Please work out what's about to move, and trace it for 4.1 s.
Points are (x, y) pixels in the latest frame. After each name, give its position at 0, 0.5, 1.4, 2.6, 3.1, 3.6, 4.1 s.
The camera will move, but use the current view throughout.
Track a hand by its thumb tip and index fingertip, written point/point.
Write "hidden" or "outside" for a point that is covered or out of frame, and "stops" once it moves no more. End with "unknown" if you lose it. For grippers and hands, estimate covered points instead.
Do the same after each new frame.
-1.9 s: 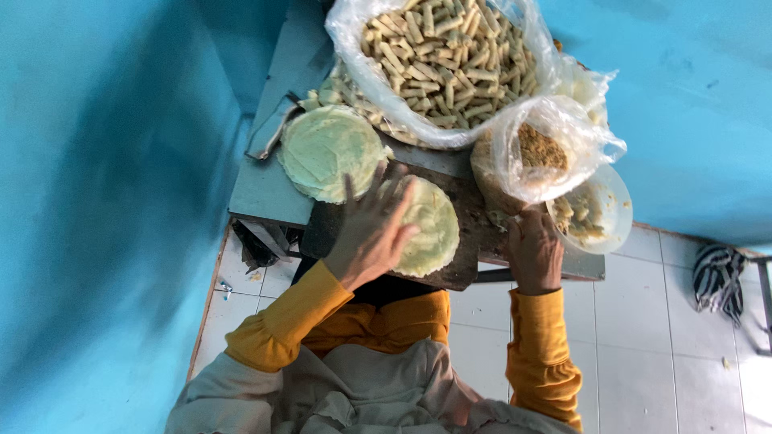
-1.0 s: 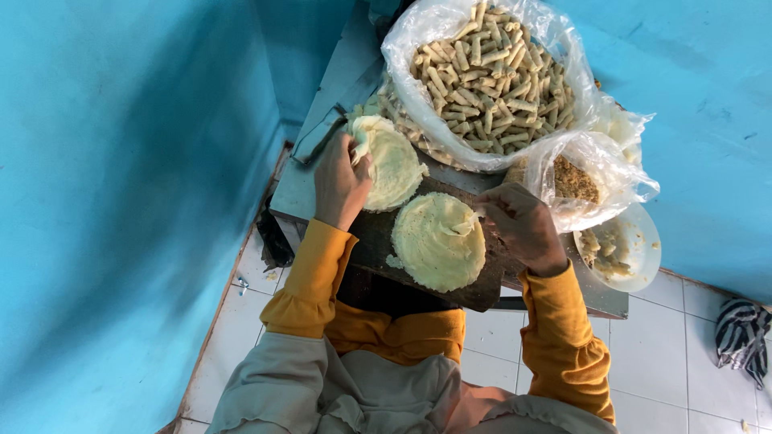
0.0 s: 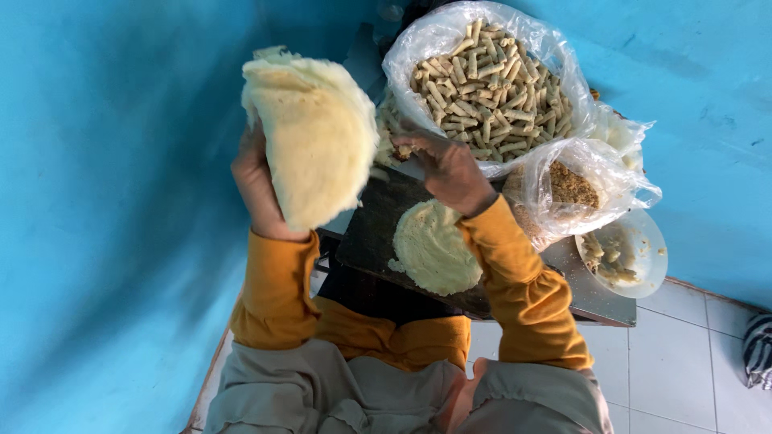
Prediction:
thick stack of round spring roll wrappers: (311, 135) (396, 191) (371, 178) stops
thin bunch of spring roll wrappers: hidden hidden (443, 239) (391, 307) (408, 340) (402, 351) (392, 359)
left hand: (257, 122)/(284, 94) (350, 152)/(369, 134) (371, 213)/(423, 202) (403, 341)/(403, 341) (402, 339)/(406, 331) (379, 335)/(386, 322) (359, 341)/(366, 334)
right hand: (411, 151)/(396, 141) (451, 226)/(451, 195) (472, 253)/(480, 213) (407, 361)/(420, 336) (442, 333)/(436, 328) (447, 334)/(444, 315) (470, 341)/(475, 333)

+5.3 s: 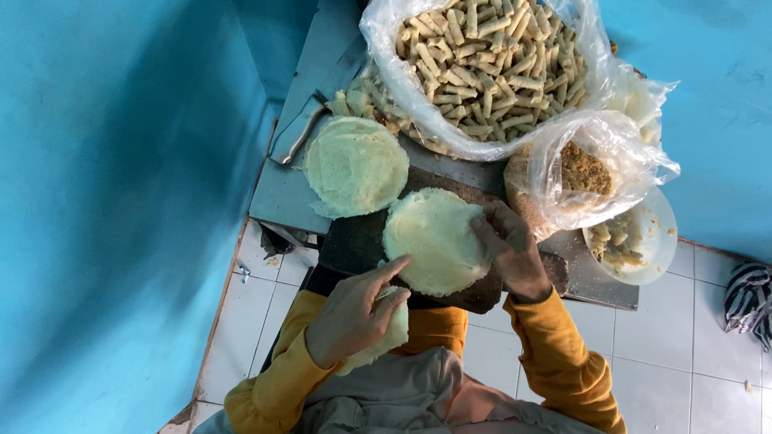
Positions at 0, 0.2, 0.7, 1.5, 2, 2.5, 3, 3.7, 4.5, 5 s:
thin bunch of spring roll wrappers: (381, 332) (396, 316) (379, 348) (415, 283) (421, 267) (422, 272) (424, 265) (427, 267) (429, 277) (409, 289)
single round spring roll wrapper: (437, 241) (436, 241) (439, 223) stops
left hand: (411, 289)/(413, 249) (406, 292)/(404, 256) (389, 294)/(403, 294) (374, 278)/(404, 268) (391, 289)/(410, 259) (394, 288)/(412, 261) (422, 316)/(416, 265) (429, 321)/(411, 260) (425, 296)/(421, 255) (378, 272)/(389, 264)
right hand: (474, 220)/(471, 217) (471, 227)/(466, 224) (442, 221)/(441, 206) (460, 294)/(469, 290) (412, 339)/(421, 308) (416, 345)/(421, 309) (428, 332)/(430, 307) (443, 315)/(436, 308) (454, 302)/(459, 266) (506, 265)/(505, 263)

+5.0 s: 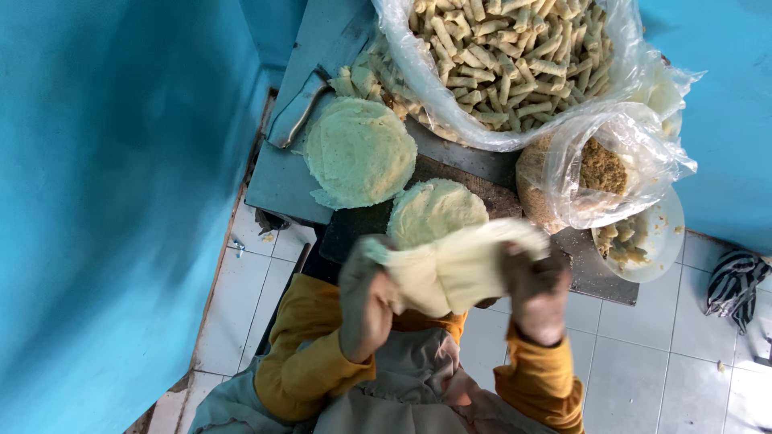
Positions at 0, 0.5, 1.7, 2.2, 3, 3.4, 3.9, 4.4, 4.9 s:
thin bunch of spring roll wrappers: (408, 275) (348, 299) (357, 299) (405, 308) (431, 263) (425, 245) (427, 258) (421, 261) (383, 272)
single round spring roll wrapper: (485, 259) (471, 237) (445, 235) stops
left hand: (377, 258)/(388, 250) (329, 256)/(362, 240) (416, 292)/(404, 277) (403, 287)/(407, 290) (385, 257)/(412, 250) (401, 270)/(427, 238) (405, 272)/(411, 235) (413, 262)/(416, 248) (330, 269)/(353, 255)
right hand: (506, 254)/(505, 251) (513, 220)/(505, 231) (472, 232)/(473, 209) (499, 238)/(519, 208) (479, 224)/(480, 211) (425, 293)/(432, 281) (465, 261)/(463, 246) (444, 273)/(447, 246) (530, 236)/(535, 233)

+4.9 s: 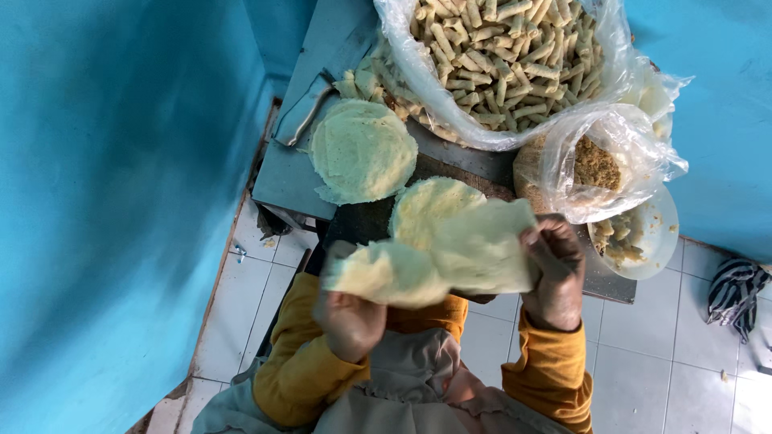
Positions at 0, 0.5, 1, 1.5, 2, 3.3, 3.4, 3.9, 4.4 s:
thin bunch of spring roll wrappers: (384, 275) (391, 302) (327, 297) (331, 295) (333, 288) (394, 278) (393, 278) (397, 269) (423, 259)
single round spring roll wrapper: (485, 247) (440, 231) stops
left hand: (331, 271)/(355, 258) (397, 289)/(405, 264) (417, 286)/(416, 261) (415, 285)/(420, 268) (417, 275)/(418, 263) (409, 260)/(402, 239) (396, 259)/(391, 246) (370, 238)/(383, 243) (410, 256)/(413, 254)
right hand: (529, 238)/(533, 235) (468, 212)/(468, 198) (479, 226)/(487, 206) (460, 266)/(464, 255) (447, 270)/(448, 259) (477, 218)/(476, 206) (454, 235)/(452, 221) (442, 273)/(453, 242) (440, 260)/(444, 228)

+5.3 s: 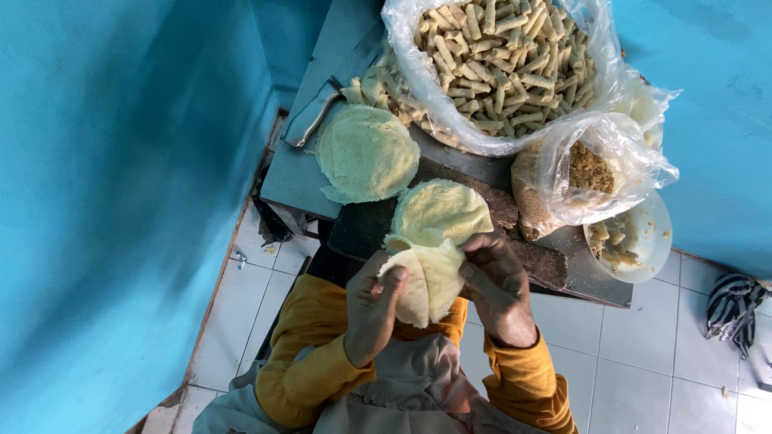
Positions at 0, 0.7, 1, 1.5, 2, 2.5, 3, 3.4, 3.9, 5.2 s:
thin bunch of spring roll wrappers: (423, 280) (421, 272) (423, 271) (421, 294) (425, 302) (425, 296) (423, 276) (403, 244) (334, 218) (385, 223)
single round spring roll wrapper: hidden hidden hidden hidden hidden hidden hidden (487, 254) (458, 228) (461, 224)
left hand: (405, 269)/(412, 271) (414, 306)/(414, 284) (416, 309)/(419, 298) (418, 300)/(410, 277) (415, 302)/(423, 277) (406, 292)/(411, 282) (389, 289)/(397, 272) (372, 261)/(372, 243) (298, 189)/(315, 170) (368, 192)/(377, 181)
right hand: (466, 269)/(468, 247) (427, 307)/(429, 301) (432, 309)/(436, 302) (453, 305)/(448, 277) (438, 298)/(435, 294) (453, 284)/(453, 265) (459, 273)/(460, 262) (499, 245)/(500, 232) (482, 223)/(476, 207) (416, 299)/(422, 286)

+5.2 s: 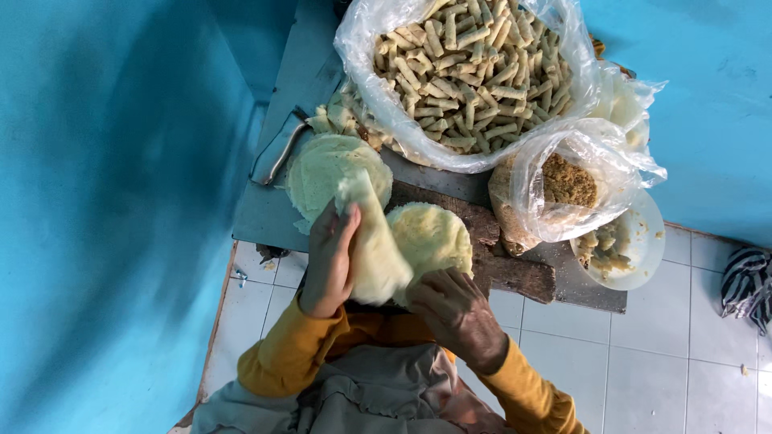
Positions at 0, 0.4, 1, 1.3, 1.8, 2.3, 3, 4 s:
thin bunch of spring roll wrappers: (372, 241) (411, 233) (421, 228) (422, 229) (428, 235) (425, 231) (432, 230) (428, 216)
left hand: (352, 211)/(361, 198) (403, 226)/(413, 230) (407, 243)/(425, 225) (412, 230)/(428, 208) (420, 231)/(420, 233) (423, 236)/(428, 234) (425, 228)/(413, 223) (417, 233)/(417, 223)
right hand: (411, 311)/(416, 299) (420, 261)/(431, 243) (430, 251)/(429, 239) (435, 246)/(432, 237) (442, 242)/(443, 235) (448, 233)/(446, 231) (469, 229)/(461, 219) (468, 223)/(455, 211)

